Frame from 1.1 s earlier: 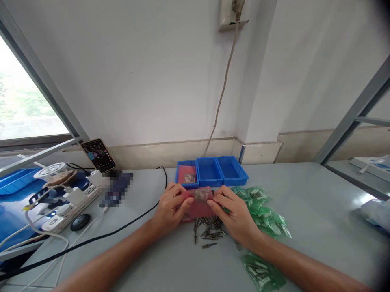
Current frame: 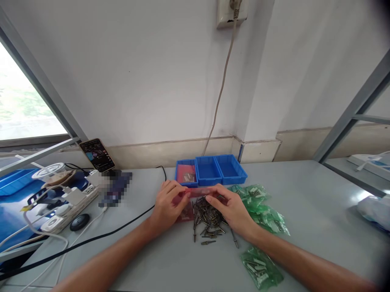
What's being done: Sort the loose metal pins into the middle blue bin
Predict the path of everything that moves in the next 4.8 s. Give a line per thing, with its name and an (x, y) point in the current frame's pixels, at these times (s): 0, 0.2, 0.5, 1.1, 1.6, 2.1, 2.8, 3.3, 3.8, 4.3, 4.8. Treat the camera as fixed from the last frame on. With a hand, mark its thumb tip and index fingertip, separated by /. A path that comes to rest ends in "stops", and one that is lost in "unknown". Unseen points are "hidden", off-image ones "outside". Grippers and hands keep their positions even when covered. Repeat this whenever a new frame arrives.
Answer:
pink plastic bag of small metal parts: (199, 192) (202, 201) (207, 203) (197, 184) (199, 197) (207, 201) (195, 194) (197, 191) (184, 174) stops
left hand: (187, 193)/(189, 193) (192, 201)/(194, 200) (196, 213)/(200, 205) (184, 198)/(197, 189) (191, 201)/(195, 196) (196, 225)/(203, 207) (191, 197)/(193, 194) (189, 192)/(188, 183) (183, 183)/(184, 173) (185, 181)/(186, 172) (188, 187)/(190, 175)
right hand: (208, 195)/(204, 195) (211, 189)/(212, 198) (213, 187)/(215, 199) (215, 188)/(205, 191) (208, 198)/(204, 197) (212, 189)/(211, 190) (212, 193)/(206, 202) (212, 194)/(202, 193) (212, 195)/(203, 185) (209, 199)/(201, 194) (205, 207)/(199, 212)

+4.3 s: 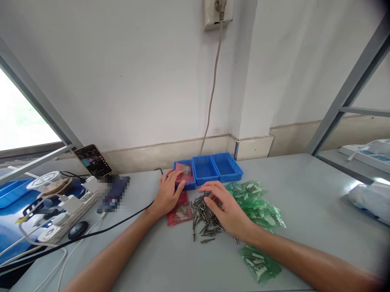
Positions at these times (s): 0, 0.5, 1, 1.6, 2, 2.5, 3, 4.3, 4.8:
pink plastic bag of small metal parts: (180, 210) (180, 210) (180, 210) (180, 210) (180, 210) (179, 212) (180, 212) (182, 195) (185, 194)
single metal pin: (208, 241) (208, 241) (209, 245) (210, 250) (220, 261) hidden hidden (232, 251) (232, 251)
left hand: (183, 182)/(183, 172) (187, 187)/(188, 175) (187, 189)/(185, 175) (178, 186)/(180, 181) (185, 200)/(190, 199) (191, 200)/(187, 203) (189, 196)/(185, 199) (186, 197)/(194, 192) (189, 198)/(194, 191)
right hand: (207, 197)/(199, 194) (203, 206)/(197, 211) (197, 236)/(186, 214) (199, 224)/(191, 214) (198, 227)/(191, 214) (197, 240)/(190, 219) (197, 233)/(190, 219) (207, 210)/(199, 186) (208, 205)/(200, 203)

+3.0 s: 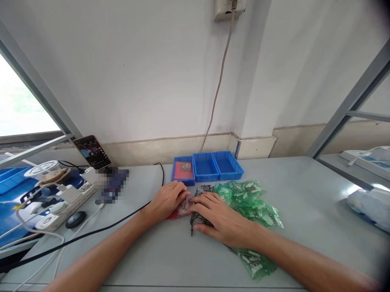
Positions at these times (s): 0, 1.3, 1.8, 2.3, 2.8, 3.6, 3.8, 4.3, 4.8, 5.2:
pink plastic bag of small metal parts: (182, 207) (188, 190) (189, 189) (196, 192) (197, 194) (199, 196) (199, 196) (200, 196) (197, 199) (198, 200)
left hand: (188, 192)/(184, 195) (185, 193)/(193, 189) (188, 194)/(193, 187) (188, 198)/(198, 193) (190, 199)/(198, 195) (191, 203)/(200, 196) stops
right hand: (195, 228)/(188, 215) (206, 207)/(199, 183) (207, 201)/(199, 199) (206, 205)/(194, 201) (203, 207)/(191, 202) (202, 209)/(194, 210) (202, 208)/(194, 210) stops

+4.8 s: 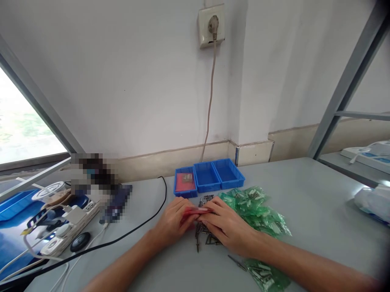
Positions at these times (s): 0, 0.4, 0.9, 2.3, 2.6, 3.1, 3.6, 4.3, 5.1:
pink plastic bag of small metal parts: (195, 211) (196, 211) (196, 206) (208, 193) (199, 190) (198, 191) (200, 201) (201, 204) (199, 197)
left hand: (195, 216)/(203, 210) (195, 215)/(203, 210) (195, 210)/(202, 203) (194, 201)/(200, 195) (190, 199)/(188, 191) (195, 200)/(188, 187) (200, 207)/(198, 204) (200, 212)/(200, 206) (196, 208)/(197, 199)
right hand: (204, 221)/(200, 227) (204, 221)/(199, 226) (205, 220)/(197, 220) (213, 183)/(209, 188) (211, 194)/(205, 194) (205, 189)/(204, 193) (205, 200)/(204, 205) (206, 203)/(205, 207) (206, 203)/(203, 203)

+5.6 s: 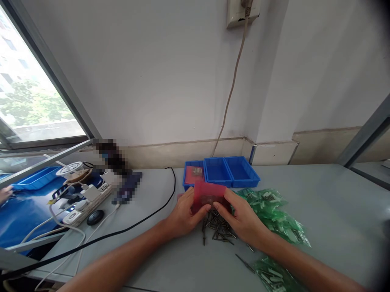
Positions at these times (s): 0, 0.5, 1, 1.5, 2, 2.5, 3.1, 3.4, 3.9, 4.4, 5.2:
pink plastic bag of small metal parts: (210, 195) (210, 195) (210, 195) (211, 193) (214, 194) (216, 195) (216, 196) (217, 199) (211, 191) (212, 193) (214, 196)
left hand: (208, 207)/(211, 194) (208, 203)/(210, 196) (206, 202)/(208, 196) (206, 202)/(207, 194) (205, 201)/(204, 202) (206, 203)/(203, 206) (210, 207)/(204, 209) (210, 207)/(207, 206) (208, 203)/(206, 201) (208, 203)/(209, 198) (210, 206)/(207, 204)
right hand: (217, 202)/(215, 203) (215, 202)/(210, 198) (216, 201)/(211, 198) (218, 201)/(211, 196) (217, 200)/(210, 194) (216, 203)/(210, 191) (219, 203)/(211, 193) (222, 205)/(216, 206) (221, 198)/(219, 198) (218, 199)/(217, 200) (217, 200)/(210, 194)

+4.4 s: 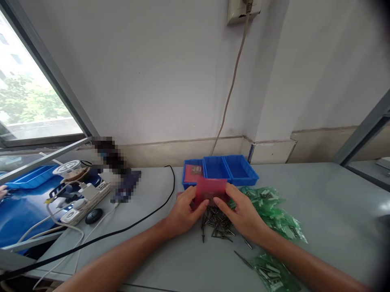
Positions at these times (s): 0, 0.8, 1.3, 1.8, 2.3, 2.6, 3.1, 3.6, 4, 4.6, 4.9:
left hand: (207, 201)/(208, 196) (209, 204)/(206, 202) (207, 202)/(207, 204) (207, 201)/(208, 201) (209, 204)/(210, 199) (209, 203)/(210, 197) (211, 207)/(211, 197) (210, 205)/(211, 199) (205, 198)/(208, 190) (205, 198)/(207, 193) (205, 197)/(207, 194)
right hand: (218, 197)/(217, 198) (216, 198)/(210, 192) (215, 199)/(208, 199) (215, 199)/(210, 198) (216, 198)/(213, 200) (218, 195)/(220, 202) (219, 196)/(220, 202) (218, 196)/(220, 204) (216, 198)/(214, 195) (217, 197)/(216, 202) (216, 198)/(215, 202)

